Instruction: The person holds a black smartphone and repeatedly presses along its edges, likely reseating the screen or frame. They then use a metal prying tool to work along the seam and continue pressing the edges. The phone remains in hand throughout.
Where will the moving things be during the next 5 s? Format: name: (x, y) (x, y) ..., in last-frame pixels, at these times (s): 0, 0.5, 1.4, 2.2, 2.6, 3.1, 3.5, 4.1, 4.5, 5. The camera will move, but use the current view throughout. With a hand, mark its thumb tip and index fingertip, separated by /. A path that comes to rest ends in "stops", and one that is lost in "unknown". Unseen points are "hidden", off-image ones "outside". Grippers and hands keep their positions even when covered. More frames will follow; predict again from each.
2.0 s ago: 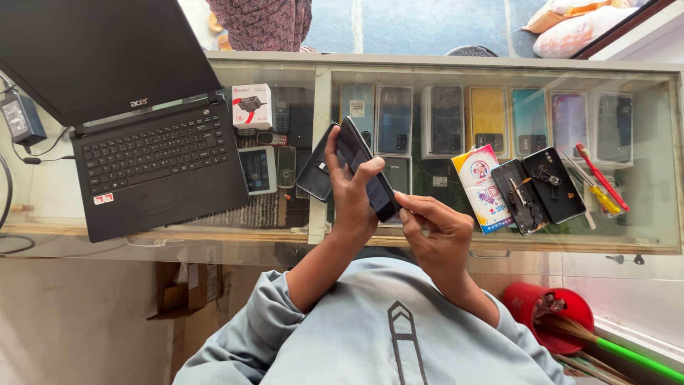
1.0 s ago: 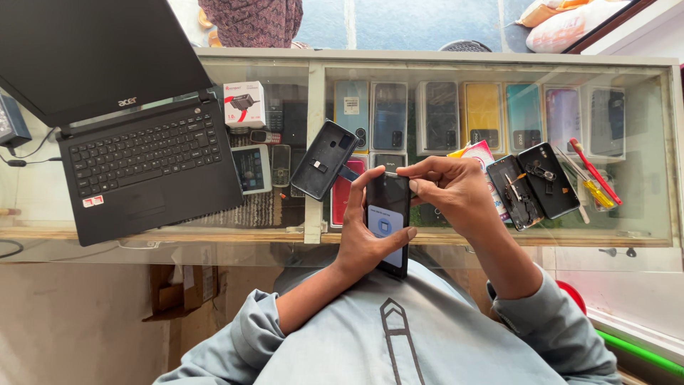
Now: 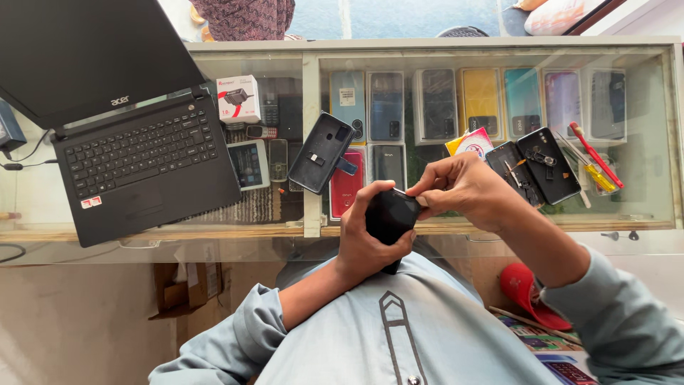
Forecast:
black smartphone: (391, 222) (386, 217) (372, 221) (373, 224) (374, 225) (377, 225) (375, 220) (381, 203) (380, 211) (366, 216)
left hand: (413, 229)/(389, 180) (406, 221)/(379, 167) (354, 176)/(392, 190) (346, 178)/(379, 182) (345, 183)/(375, 185) (347, 183)/(380, 186) (349, 174)/(391, 184) (404, 231)/(385, 167) (400, 247)/(391, 191) (372, 262)/(398, 228)
right hand: (419, 198)/(414, 196) (413, 187)/(405, 182) (356, 166)/(371, 167) (336, 165)/(358, 170) (331, 165)/(350, 177) (339, 164)/(355, 173) (371, 157)/(385, 160) (407, 191)/(400, 174) (412, 195)/(404, 188) (401, 216)/(405, 215)

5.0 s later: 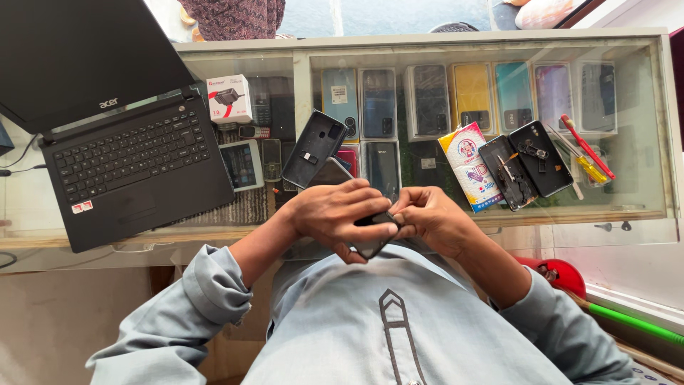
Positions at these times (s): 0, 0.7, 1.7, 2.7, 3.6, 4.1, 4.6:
black smartphone: (361, 214) (365, 222) (361, 225) (359, 206) (391, 230) (468, 228) (426, 205)
left hand: (368, 260)/(393, 226) (368, 268)/(395, 222) (373, 277)/(393, 227) (368, 237)/(370, 174) (372, 182)/(390, 175) (437, 186)/(442, 174) (408, 157)/(403, 152)
right hand: (396, 213)/(401, 212) (394, 223)/(412, 211) (400, 231)/(394, 207) (400, 194)/(393, 177) (406, 182)/(402, 172) (453, 155)/(455, 165) (424, 143)/(418, 141)

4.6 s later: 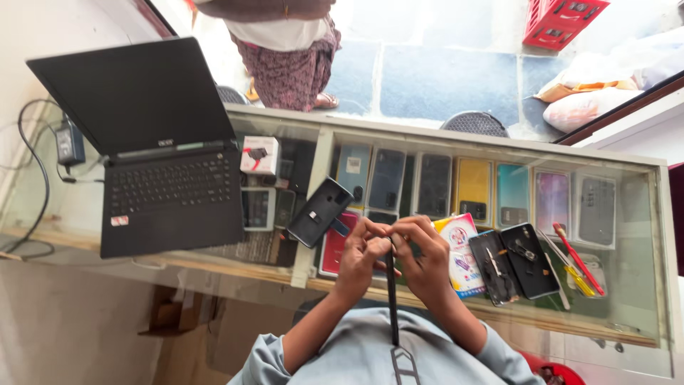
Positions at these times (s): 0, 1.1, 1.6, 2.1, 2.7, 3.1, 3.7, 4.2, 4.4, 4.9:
black smartphone: (392, 289) (388, 291) (378, 285) (379, 293) (377, 291) (377, 291) (379, 290) (376, 295) (377, 301) (379, 300)
left hand: (385, 242)/(384, 236) (395, 255)/(386, 240) (385, 249)/(376, 235) (385, 254)/(374, 241) (374, 253)/(367, 238) (373, 252)/(366, 238) (375, 252)/(370, 235) (384, 260)/(373, 237) (390, 267)/(377, 245) (392, 266)/(376, 247)
right hand: (397, 235)/(393, 232) (395, 245)/(398, 239) (386, 238)/(387, 233) (380, 241)/(383, 238) outside outside outside (393, 253)/(386, 240) (391, 258)/(386, 247) (389, 265)/(385, 247)

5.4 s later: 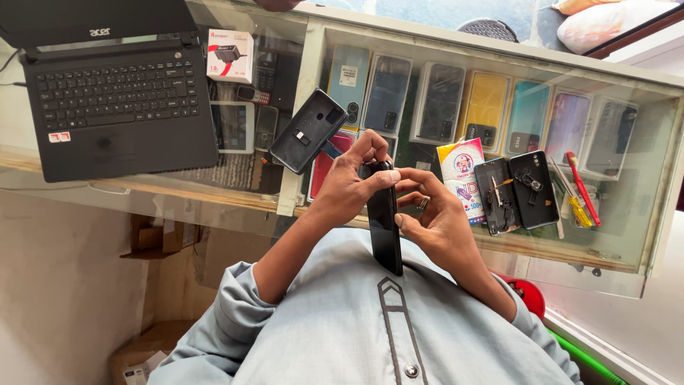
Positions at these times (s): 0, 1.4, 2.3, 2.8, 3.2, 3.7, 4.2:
left hand: (397, 174)/(381, 158) (390, 175)/(374, 165) (386, 179)/(367, 171) (381, 177)/(364, 169) (376, 171)/(358, 164) (370, 175)/(355, 169) (385, 176)/(373, 163)
right hand: (398, 220)/(393, 174) (398, 249)/(383, 212) (395, 263)/(381, 222) (404, 272)/(386, 229) (406, 268)/(385, 226) (401, 269)/(382, 227) (406, 226)/(400, 191)

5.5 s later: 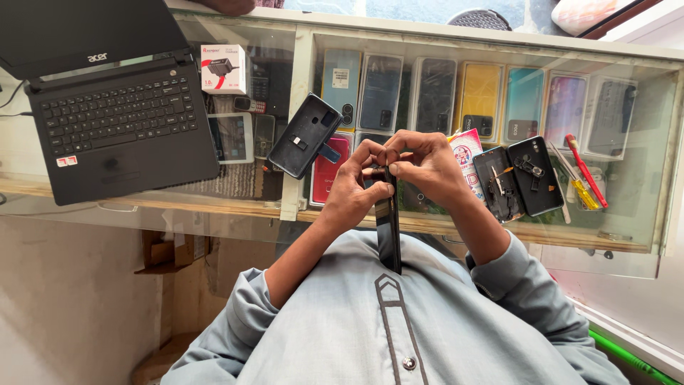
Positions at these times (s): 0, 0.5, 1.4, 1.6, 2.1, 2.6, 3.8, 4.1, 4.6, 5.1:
black smartphone: (387, 220) (387, 211) (388, 211) (391, 211) (392, 207) (390, 213) (397, 215) (394, 209) (380, 184) (382, 200)
left hand: (391, 188)/(387, 163) (381, 178)/(374, 150) (347, 172)/(378, 147) (350, 163)/(391, 144) (355, 152)/(406, 150) (358, 169)/(405, 157) (364, 158)/(409, 164) (363, 163)/(419, 185) (395, 213)/(387, 152) (389, 227)/(393, 169)
right hand: (393, 169)/(390, 165) (390, 157)/(384, 150) (387, 160)/(383, 151) (388, 157)/(384, 150) (396, 173)/(391, 150) (393, 186)/(396, 160) (390, 166)/(398, 157) (397, 150)/(397, 146) (413, 168)/(402, 152) (411, 180)/(408, 175)

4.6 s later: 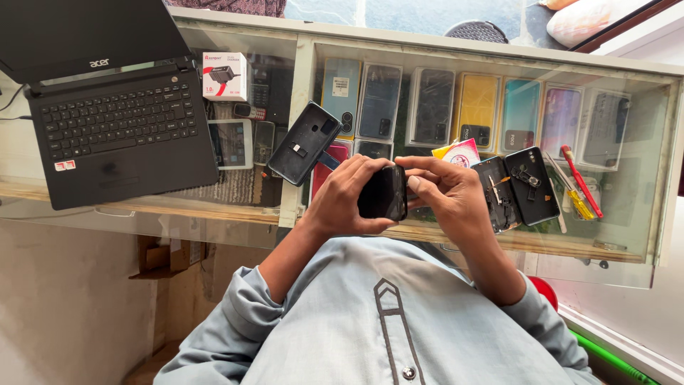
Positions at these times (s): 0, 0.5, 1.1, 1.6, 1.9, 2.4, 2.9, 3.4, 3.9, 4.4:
black smartphone: (381, 194) (381, 209) (371, 171) (360, 164) (358, 166) (361, 172) (358, 167) (358, 169) stops
left hand: (395, 223)/(387, 162) (389, 236)/(393, 179) (360, 148)/(335, 140) (369, 145)/(334, 123) (370, 151)/(333, 122) (376, 159)/(341, 125) (367, 152)/(333, 122) (368, 155)/(334, 124) (374, 159)/(340, 126) (367, 161)/(334, 128)
right hand: (413, 178)/(402, 162) (411, 190)/(407, 185) (414, 188)/(412, 181) (399, 201)/(396, 197) (392, 207)/(395, 207) (389, 211)/(395, 213) (392, 212)/(395, 198) (393, 218)/(384, 192) (389, 217)/(385, 194) (388, 218)/(381, 194)

